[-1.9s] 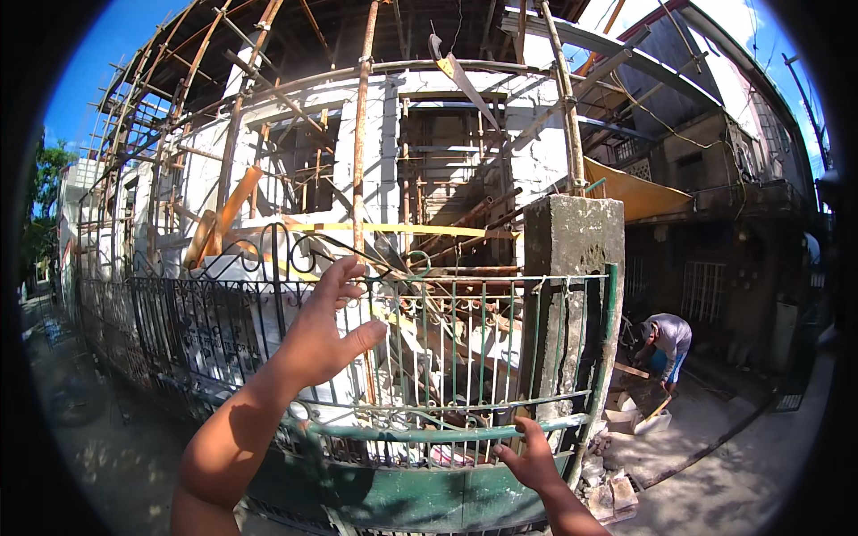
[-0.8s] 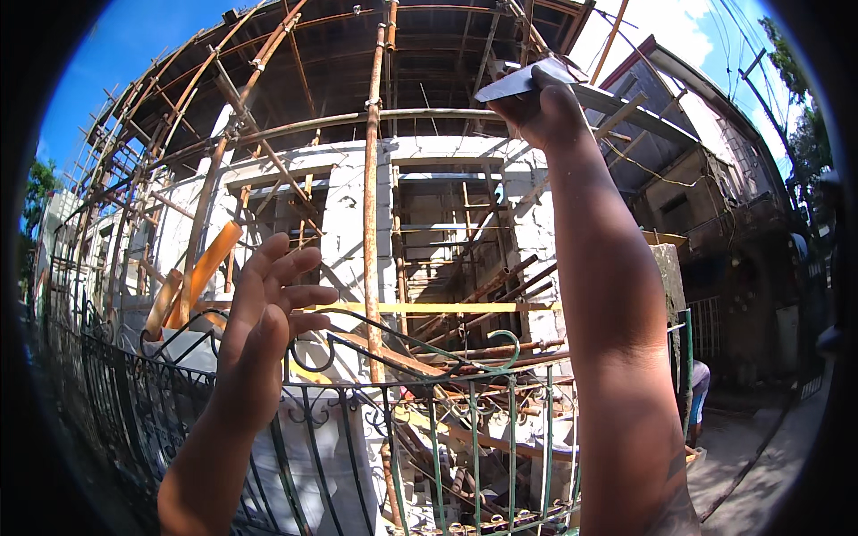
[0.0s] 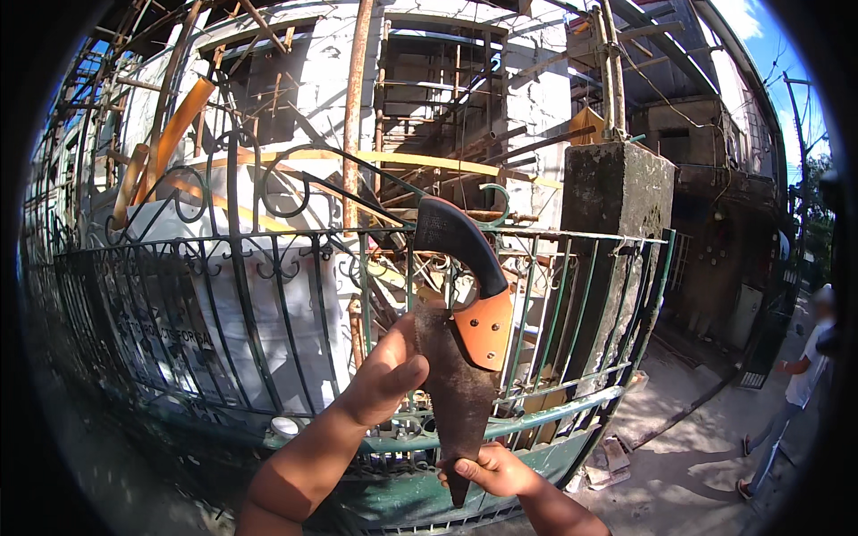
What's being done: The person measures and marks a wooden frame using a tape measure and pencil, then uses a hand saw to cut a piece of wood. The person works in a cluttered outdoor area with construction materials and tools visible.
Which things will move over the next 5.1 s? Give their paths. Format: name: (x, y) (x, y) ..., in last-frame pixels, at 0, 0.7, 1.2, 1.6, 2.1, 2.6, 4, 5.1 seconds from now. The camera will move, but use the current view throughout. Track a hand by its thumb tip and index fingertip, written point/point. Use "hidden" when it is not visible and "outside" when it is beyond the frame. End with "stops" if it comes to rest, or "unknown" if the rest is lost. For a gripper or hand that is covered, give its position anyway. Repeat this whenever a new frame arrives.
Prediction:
hand saw with orange and black handle: (466, 342) (582, 462) (593, 497) (594, 501) (563, 535) (557, 511) (532, 520) (532, 525)
length of thin tie wire: hidden (530, 465) (520, 475) (510, 476) (482, 470) (477, 461) (522, 448) (451, 481)
left hand: (421, 361)/(445, 302) (565, 493)/(554, 478) (575, 502)/(568, 495) (572, 492)/(557, 494) (530, 500)/(509, 515) (531, 522)/(522, 520) (519, 529)/(520, 520) (519, 524)/(501, 524)
right hand: (456, 465)/(440, 470) (562, 459)/(555, 449) (583, 485)/(579, 477) (576, 497)/(576, 482) (538, 519)/(559, 507) (532, 514)/(540, 500) (519, 517)/(515, 508) (519, 521)/(513, 514)

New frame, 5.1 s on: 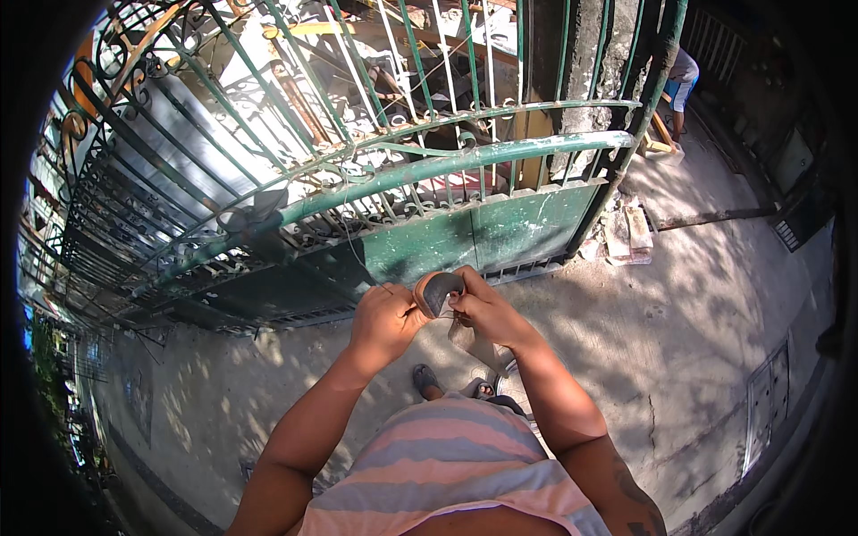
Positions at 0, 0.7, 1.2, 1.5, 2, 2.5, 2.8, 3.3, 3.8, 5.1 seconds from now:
hand saw with orange and black handle: (456, 315) (445, 311) (458, 322) (457, 320) (463, 324) (428, 314) (413, 309) (429, 284) (435, 278) (467, 296)
length of thin tie wire: (351, 241) (355, 240) (337, 244) (348, 235) (332, 237) (318, 243) (321, 238) (419, 198) (392, 208) hidden
left hand: (438, 311)/(422, 305) (431, 320)/(425, 316) (436, 331)/(416, 327) (446, 324)/(427, 321) (447, 325)/(437, 316) (451, 361)/(347, 282) (465, 356)/(424, 267) (460, 356)/(459, 282) (452, 355)/(462, 270) (457, 343)/(464, 273)
right hand: (450, 304)/(445, 292) (440, 326)/(444, 322) (462, 310)/(457, 309) (465, 306)/(462, 303) (493, 289)/(489, 289) (466, 291)/(464, 285) (458, 295)/(456, 287) (489, 303)/(481, 301) (476, 302)/(472, 300) (469, 309)/(457, 316)

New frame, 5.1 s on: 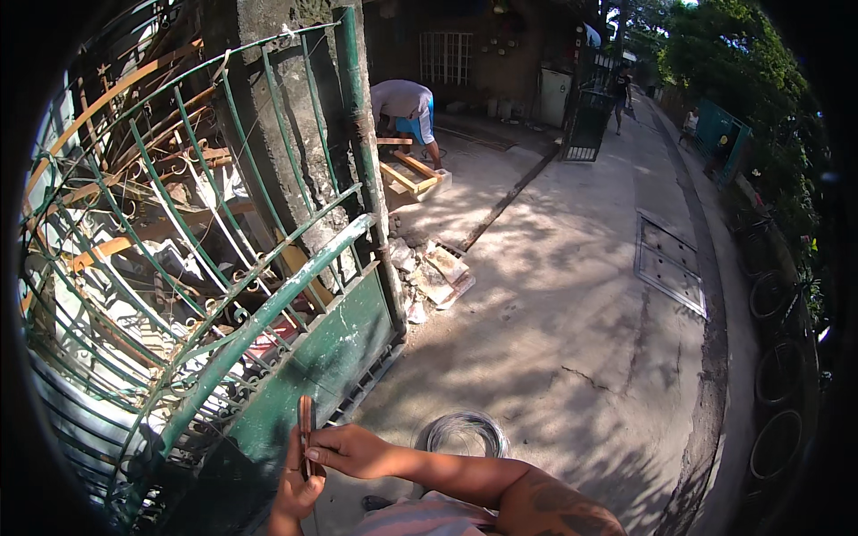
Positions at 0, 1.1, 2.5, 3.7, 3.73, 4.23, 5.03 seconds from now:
hand saw with orange and black handle: (306, 442) (321, 500) (378, 454) (496, 501) (497, 507) (446, 461) hidden
left hand: (318, 481)/(297, 424) (316, 533)/(330, 476) (354, 468)/(382, 463) (328, 492)/(338, 501) (340, 495)/(348, 502) (428, 463)/(436, 441) (469, 297)/(466, 301)
right hand: (309, 452)/(310, 460) (305, 516)/(322, 522) (413, 501)/(408, 472) (513, 523)/(512, 510) (514, 528)/(513, 516) (472, 476)/(461, 465) (512, 290)/(515, 282)

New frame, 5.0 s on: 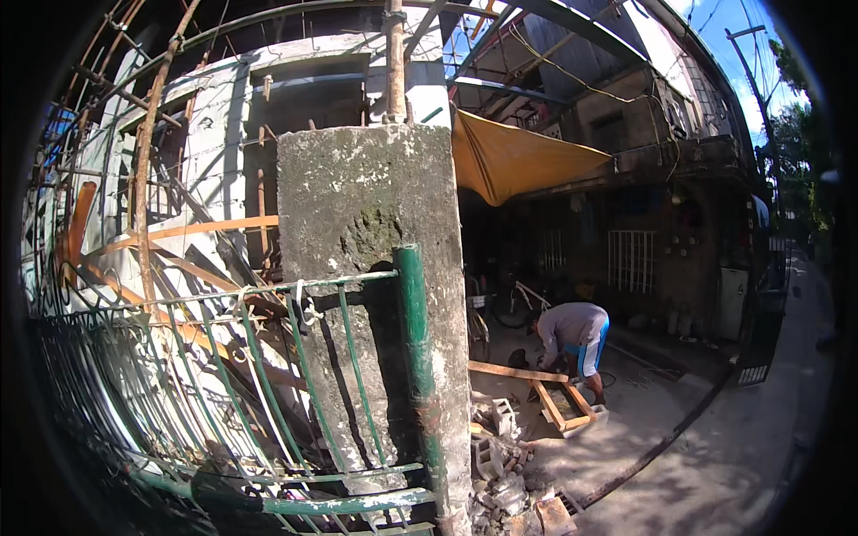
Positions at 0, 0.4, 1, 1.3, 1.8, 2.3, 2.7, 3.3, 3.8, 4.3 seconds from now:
hand saw with orange and black handle: hidden hidden hidden hidden hidden (739, 517) (734, 474) (702, 419) (690, 390) (686, 376)
right hand: outside (540, 517)/(542, 503) unknown

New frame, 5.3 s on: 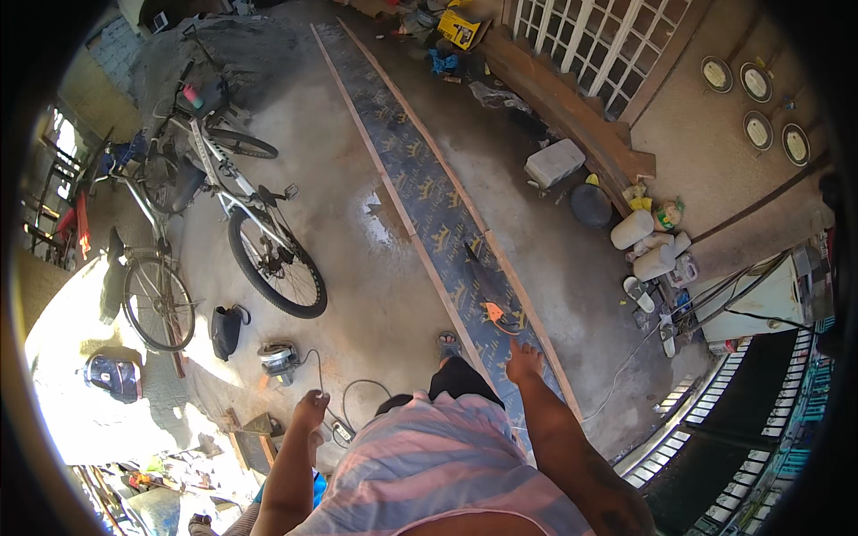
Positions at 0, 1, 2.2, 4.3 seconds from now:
left hand: (326, 396)/(319, 393) (346, 43)/(343, 46) (352, 22)/(351, 26) (423, 15)/(427, 17)
right hand: (508, 363)/(513, 339) (480, 165)/(487, 174) (469, 18)/(476, 19) outside

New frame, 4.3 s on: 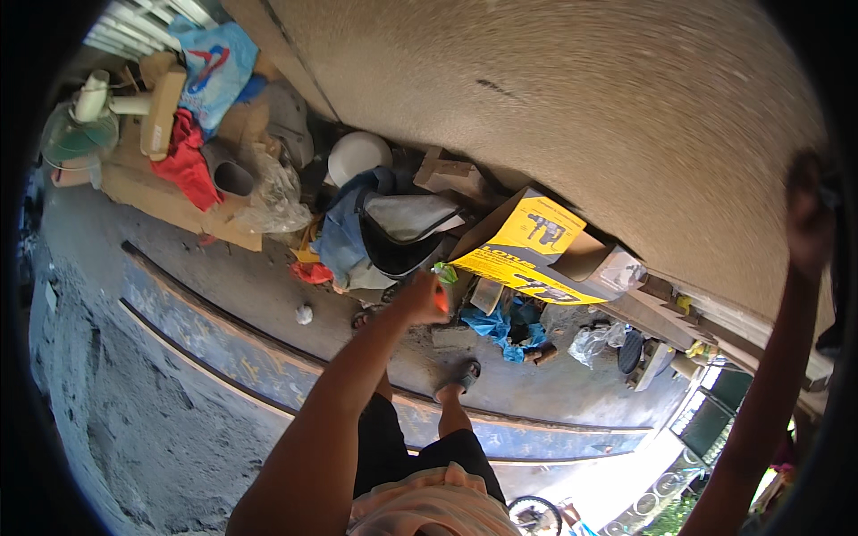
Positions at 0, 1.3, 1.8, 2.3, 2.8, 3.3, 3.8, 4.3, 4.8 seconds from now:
orange tape measure: (440, 300) (540, 514) (585, 499) (631, 493) (657, 460) (659, 485) (625, 515) (616, 515) (613, 524)
left hand: (442, 318)/(438, 289) (537, 520)/(547, 505) (582, 505)/(581, 497) (627, 485)/(623, 480) (666, 428)/(665, 421) (655, 479)/(655, 475) (623, 508)/(623, 506) (614, 517)/(616, 513) (611, 527)/(614, 523)

